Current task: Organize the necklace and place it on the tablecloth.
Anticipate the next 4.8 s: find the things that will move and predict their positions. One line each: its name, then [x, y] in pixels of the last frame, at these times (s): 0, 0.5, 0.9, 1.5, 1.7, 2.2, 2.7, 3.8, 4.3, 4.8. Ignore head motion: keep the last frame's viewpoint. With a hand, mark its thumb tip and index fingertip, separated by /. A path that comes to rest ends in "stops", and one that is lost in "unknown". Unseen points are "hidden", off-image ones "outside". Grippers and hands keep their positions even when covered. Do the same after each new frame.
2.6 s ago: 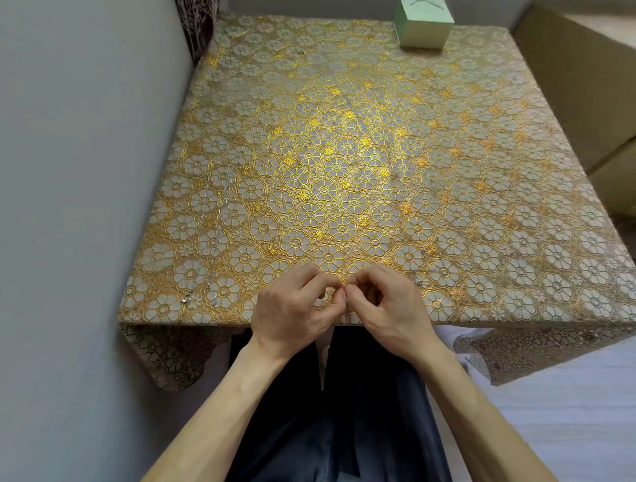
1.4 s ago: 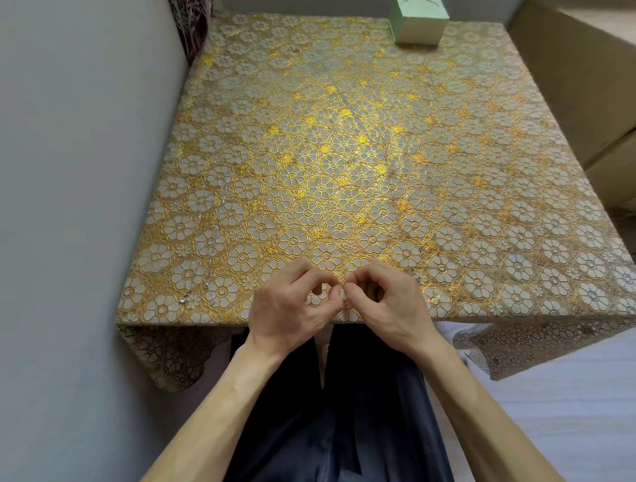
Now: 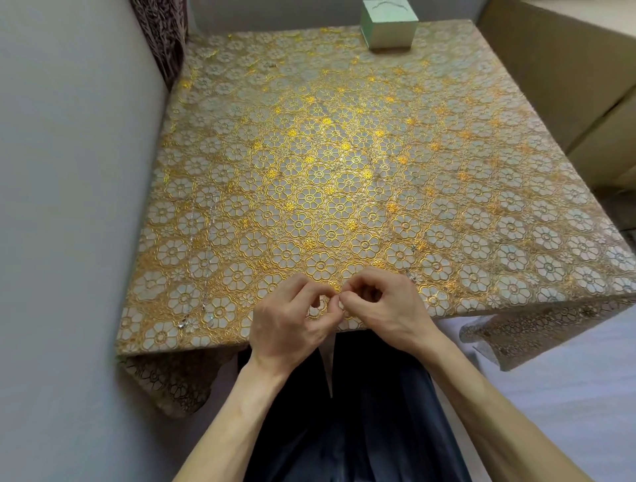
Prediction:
left hand: [332, 290]/[329, 292] [330, 288]/[328, 290] [332, 290]/[329, 291] [331, 289]/[328, 290] [331, 289]/[329, 292] [332, 291]/[329, 292] [335, 289]/[330, 289] [335, 293]/[333, 290] [338, 297]/[336, 295] [335, 305]/[335, 306]
right hand: [342, 295]/[345, 301] [340, 295]/[343, 298] [340, 296]/[343, 300] [342, 294]/[342, 298] [341, 296]/[342, 298] [343, 297]/[344, 300] [343, 294]/[346, 297] [345, 293]/[346, 294] [343, 295]/[346, 296] [355, 291]/[355, 292]

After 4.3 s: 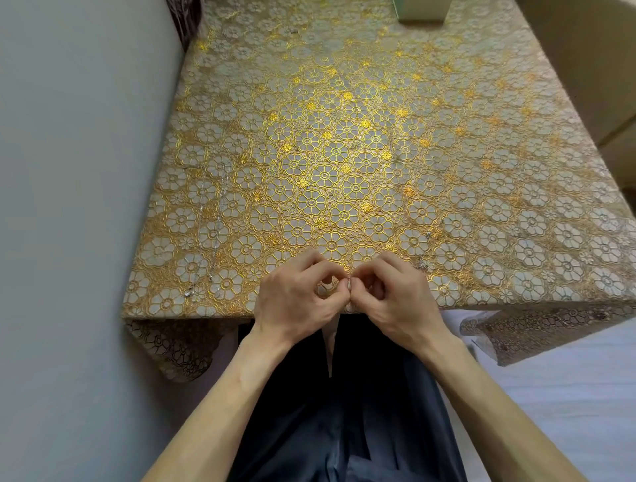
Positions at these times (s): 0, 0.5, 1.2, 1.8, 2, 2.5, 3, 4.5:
thin silver necklace: [350, 278] [353, 279] [354, 294] [357, 290] [357, 286] [355, 288] [356, 286] [355, 277]
left hand: [348, 278]/[345, 276] [345, 286]/[345, 287] [350, 292]/[350, 293] [353, 285]/[353, 287] [354, 285]/[351, 288] [352, 285]/[351, 287] [354, 289]/[355, 289] [346, 276]/[344, 270]
right hand: [353, 277]/[355, 278] [367, 273]/[366, 274] [358, 299]/[361, 302] [364, 293]/[366, 295] [366, 287]/[367, 286] [360, 289]/[362, 291] [360, 290]/[363, 293] [361, 278]/[361, 279]

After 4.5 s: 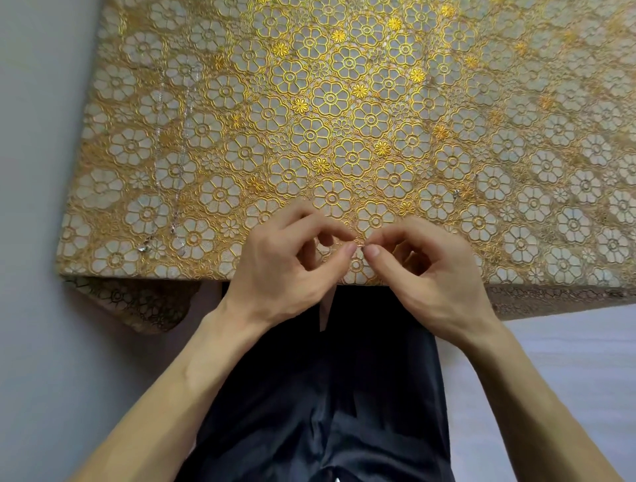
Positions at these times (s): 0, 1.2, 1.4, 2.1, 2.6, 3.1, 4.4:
left hand: [348, 242]/[347, 235] [347, 250]/[347, 246] [347, 251]/[346, 248] [346, 251]/[346, 252] [347, 245]/[347, 247] [355, 246]/[353, 244] [355, 245]/[355, 245]
right hand: [367, 248]/[367, 248] [362, 254]/[363, 261] [364, 254]/[363, 259] [360, 250]/[366, 247] [371, 245]/[371, 243] stops

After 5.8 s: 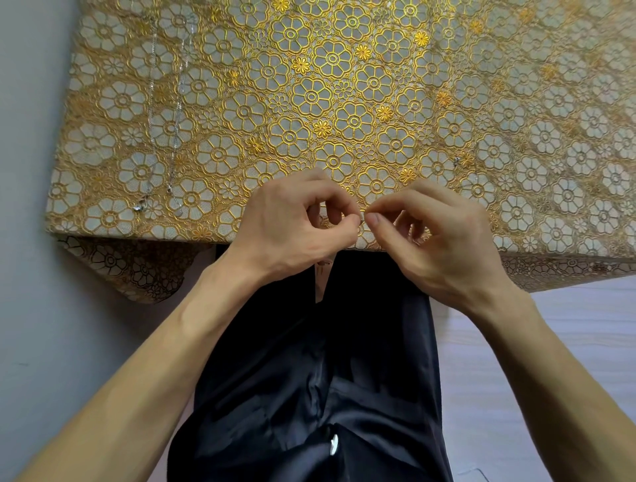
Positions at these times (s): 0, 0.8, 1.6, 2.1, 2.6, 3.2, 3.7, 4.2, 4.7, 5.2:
thin silver necklace: [363, 215] [362, 216] [366, 198] [364, 168] [359, 164] [342, 177] stops
left hand: [358, 216]/[356, 218] [356, 216]/[356, 216] [358, 198]/[356, 192] [354, 165]/[356, 150] [350, 163]/[353, 148] [340, 180]/[331, 175] [344, 178]/[338, 185] [348, 179]/[344, 185] stops
right hand: [372, 212]/[372, 211] [373, 214]/[371, 219] [373, 200]/[372, 201] [374, 174]/[356, 182] [371, 172]/[359, 180] [354, 170]/[344, 171] [350, 187]/[343, 180] [355, 186]/[348, 176] [353, 188]/[346, 170] [352, 186]/[345, 178]

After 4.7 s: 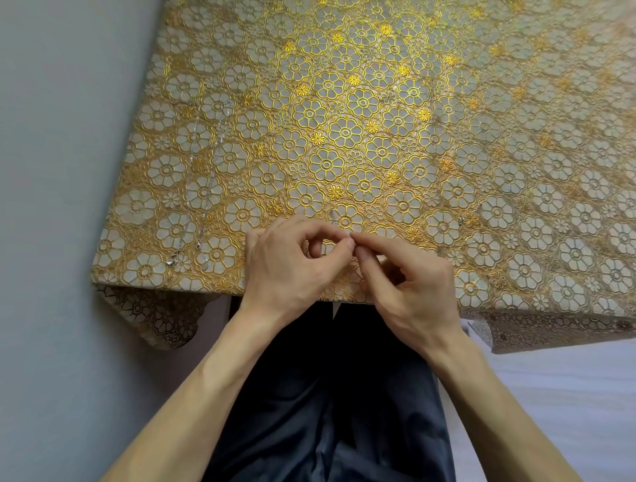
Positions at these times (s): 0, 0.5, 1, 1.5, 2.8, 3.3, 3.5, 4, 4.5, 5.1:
thin silver necklace: [354, 241] [353, 241] [352, 247] [354, 268] [356, 269] [356, 268] [357, 267] [357, 268] [358, 269] [353, 259]
left hand: [360, 236]/[356, 242] [357, 239]/[356, 245] [356, 246]/[350, 248] [356, 266]/[352, 267] [359, 267]/[353, 267] [353, 267]/[350, 264] [355, 264]/[350, 260] [357, 268]/[352, 268] [358, 269]/[352, 269] [353, 255]/[347, 256]
right hand: [362, 247]/[356, 231] [362, 246]/[355, 239] [359, 248]/[359, 250] [354, 264]/[364, 266] [360, 267]/[363, 268] [359, 267]/[361, 273] [360, 268]/[364, 275] [364, 269]/[362, 266] [367, 269]/[367, 268] [354, 265]/[355, 267]

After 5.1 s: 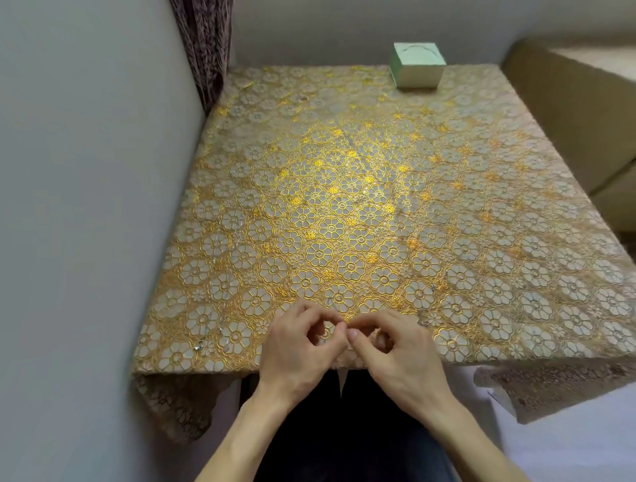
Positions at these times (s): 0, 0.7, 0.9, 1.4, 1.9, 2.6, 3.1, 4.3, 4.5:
thin silver necklace: [347, 327] [354, 327] [355, 326] [348, 319] [343, 313] [341, 312] [340, 313] [342, 335] [342, 334]
left hand: [346, 324]/[342, 326] [358, 332]/[353, 325] [354, 329]/[349, 326] [343, 315]/[344, 319] [336, 311]/[341, 310] [335, 310]/[336, 308] [334, 309]/[334, 310] [336, 332]/[334, 329] [337, 335]/[335, 331]
right hand: [348, 332]/[350, 334] [352, 330]/[356, 334] [357, 326]/[361, 330] [352, 323]/[350, 327] [345, 318]/[344, 307] [347, 318]/[345, 314] [343, 318]/[345, 318] [347, 334]/[346, 331] [348, 336]/[347, 331]

